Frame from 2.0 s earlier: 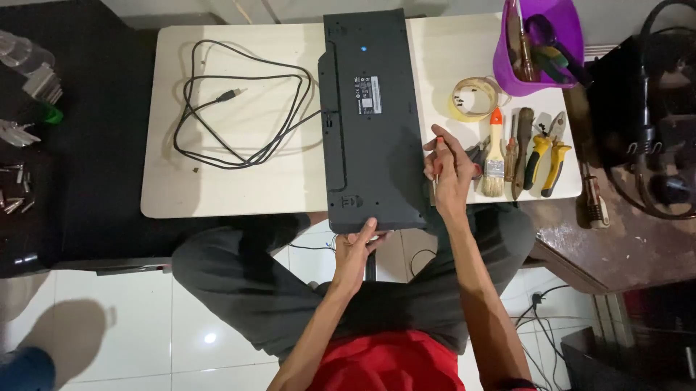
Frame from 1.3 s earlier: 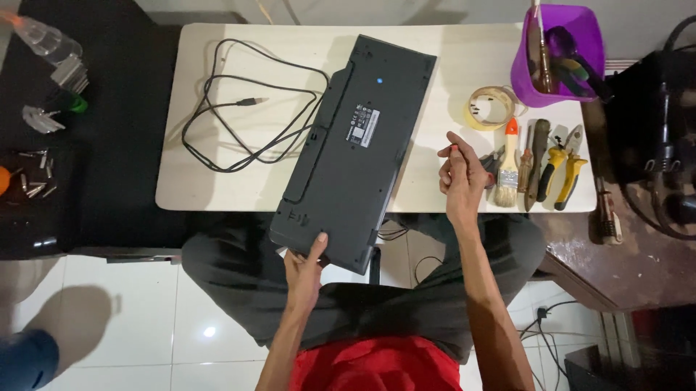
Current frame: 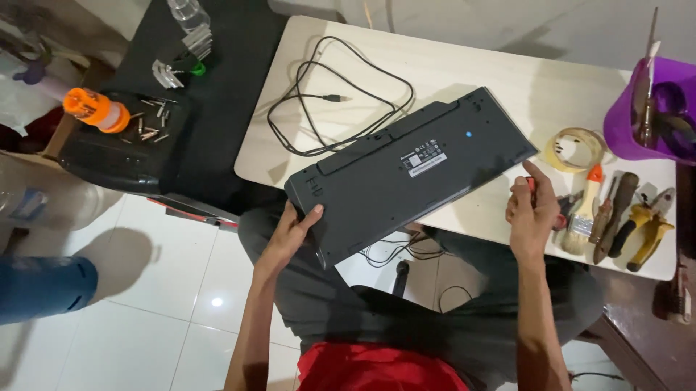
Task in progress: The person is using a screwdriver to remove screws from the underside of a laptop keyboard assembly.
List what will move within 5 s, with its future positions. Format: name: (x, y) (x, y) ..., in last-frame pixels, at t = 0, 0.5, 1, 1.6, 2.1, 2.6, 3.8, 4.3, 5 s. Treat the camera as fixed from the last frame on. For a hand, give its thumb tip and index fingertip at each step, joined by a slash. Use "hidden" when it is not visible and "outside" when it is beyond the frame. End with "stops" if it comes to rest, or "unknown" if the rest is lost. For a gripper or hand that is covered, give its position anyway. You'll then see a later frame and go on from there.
small red-handled screwdriver: (531, 186) (532, 157) (532, 172) (525, 215) (525, 233) (542, 223) (416, 145) (410, 147) (406, 146)
left hand: (323, 208)/(309, 190) (326, 216)/(294, 199) (313, 203)/(289, 179) (307, 164)/(282, 165) (321, 147)/(292, 151) (321, 110)/(306, 111) (387, 151)/(398, 144) (394, 155)/(401, 148) (397, 158)/(405, 145)
right hand: (522, 179)/(526, 165) (522, 150)/(538, 140) (509, 167)/(530, 185) (499, 214)/(526, 209) (498, 233)/(526, 227) (518, 220)/(533, 226) (411, 146)/(415, 130) (405, 149)/(408, 134) (401, 151)/(401, 136)

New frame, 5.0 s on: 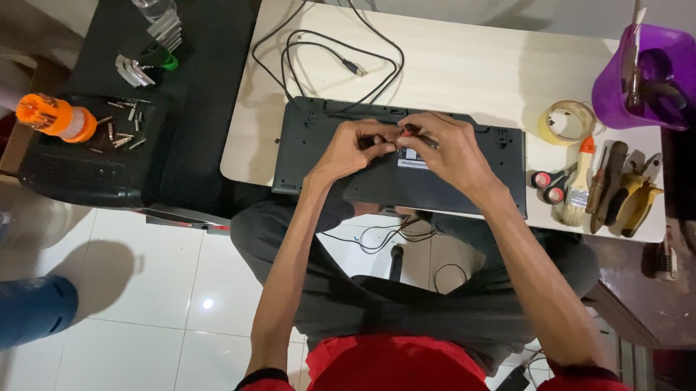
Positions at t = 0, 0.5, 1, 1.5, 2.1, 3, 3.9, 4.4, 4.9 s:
small red-handled screwdriver: (406, 133) (403, 132) (402, 131) (398, 136) (396, 135) (391, 138) (382, 140) (396, 134) (386, 137)
left hand: (396, 145)/(404, 131) (396, 147)/(402, 133) (394, 146)/(400, 135) (394, 147)/(401, 133) (394, 148)/(399, 140) (401, 151)/(393, 148) (388, 151)/(385, 156) (399, 153)/(403, 140) (393, 144)/(388, 146)
right hand: (401, 138)/(400, 122) (397, 138)/(397, 123) (398, 137)/(395, 122) (394, 145)/(396, 131) (393, 141)/(392, 125) (393, 147)/(377, 133) (391, 141)/(379, 120) (399, 132)/(394, 118) (391, 147)/(387, 128)

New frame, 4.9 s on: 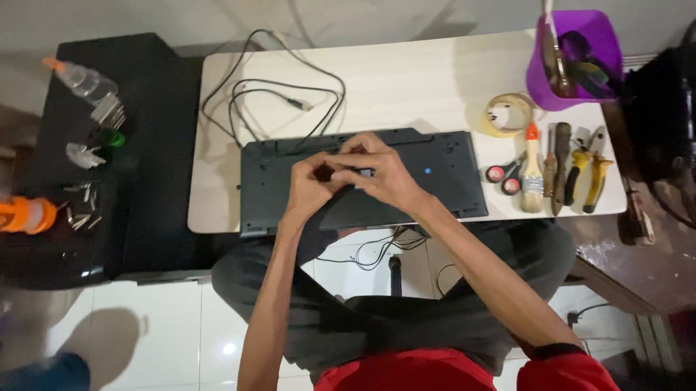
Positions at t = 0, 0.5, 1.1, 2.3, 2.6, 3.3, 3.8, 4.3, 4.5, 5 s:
small red-handled screwdriver: (331, 167) (331, 167) (329, 167) (328, 169) (331, 164) (340, 160) (344, 161) (357, 152) (369, 151) (386, 157)
left hand: (345, 170)/(341, 172) (350, 174)/(343, 170) (351, 174)/(345, 162) (348, 174)/(343, 166) (350, 176)/(347, 167) (343, 163)/(345, 152) (328, 159)/(337, 151) (349, 177)/(353, 166) (349, 173)/(352, 169) (486, 132)/(486, 132)
right hand: (337, 175)/(328, 159) (341, 170)/(332, 155) (340, 167)/(325, 154) (331, 177)/(323, 162) (337, 167)/(321, 153) (345, 162)/(332, 142) (345, 163)/(334, 141) (360, 154)/(353, 127) (371, 151)/(374, 130) (410, 151)/(416, 144)

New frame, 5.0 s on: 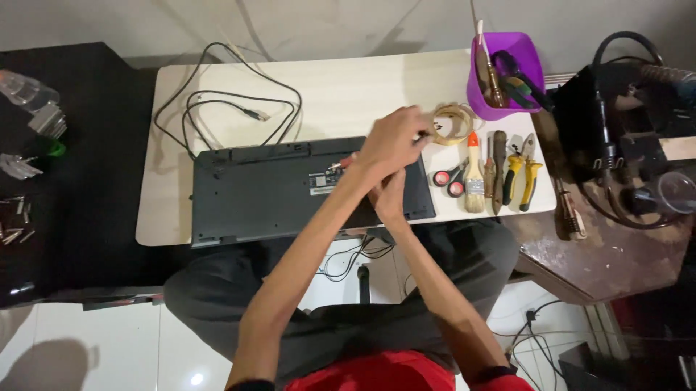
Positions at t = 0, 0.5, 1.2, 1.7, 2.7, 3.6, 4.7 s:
small red-handled screwdriver: (343, 164) (348, 163) (405, 147) (363, 161) (350, 161) (344, 161) (342, 163)
left hand: (429, 138)/(430, 137) (448, 121)/(449, 112) (316, 156)/(323, 146) (344, 168)/(353, 162) (351, 169)/(358, 160) (356, 174)/(357, 168) (357, 170)/(352, 167)
right hand: (365, 157)/(371, 151) (361, 162)/(368, 147) (409, 140)/(414, 129) (356, 163)/(357, 148) (342, 165)/(342, 149) (349, 162)/(335, 147) (345, 160)/(332, 144)

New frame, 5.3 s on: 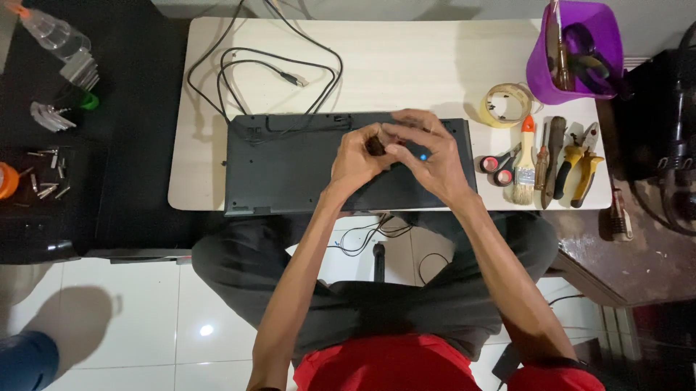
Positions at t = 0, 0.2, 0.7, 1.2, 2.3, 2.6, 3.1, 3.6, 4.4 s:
small red-handled screwdriver: (389, 140) (393, 139) (398, 137) (403, 136) (399, 139) (398, 142) (404, 139) (407, 138) (412, 137)
left hand: (402, 143)/(390, 151) (404, 155)/(403, 141) (404, 151)/(404, 145) (405, 153)/(405, 141) (408, 156)/(401, 137) (398, 149)/(395, 142) (402, 152)/(405, 135) (383, 147)/(392, 143) (390, 162)/(396, 147)
right hand: (389, 143)/(385, 124) (395, 139)/(389, 121) (398, 138)/(390, 116) (405, 135)/(396, 118) (400, 141)/(393, 124) (393, 147)/(390, 128) (401, 141)/(397, 118) (407, 141)/(400, 117) (410, 140)/(406, 118)

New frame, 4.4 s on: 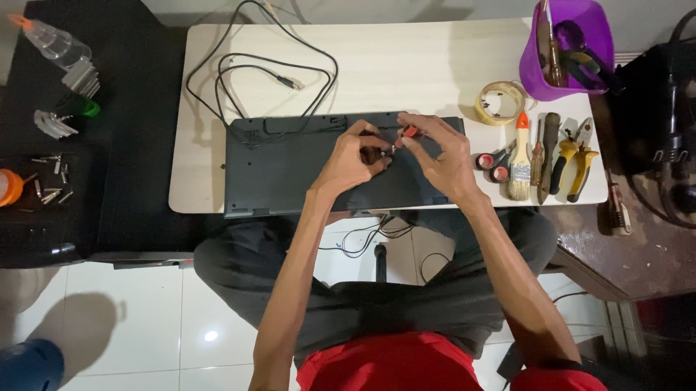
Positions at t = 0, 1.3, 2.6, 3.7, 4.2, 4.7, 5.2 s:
small red-handled screwdriver: (406, 136) (457, 155) (467, 137) (458, 137) stops
left hand: (385, 161)/(392, 147) (447, 118)/(448, 115) (446, 146)/(459, 141) (454, 146)/(460, 134) stops
right hand: (403, 139)/(399, 117) (466, 152)/(476, 134) (460, 140)/(471, 124) (454, 141)/(459, 128) stops

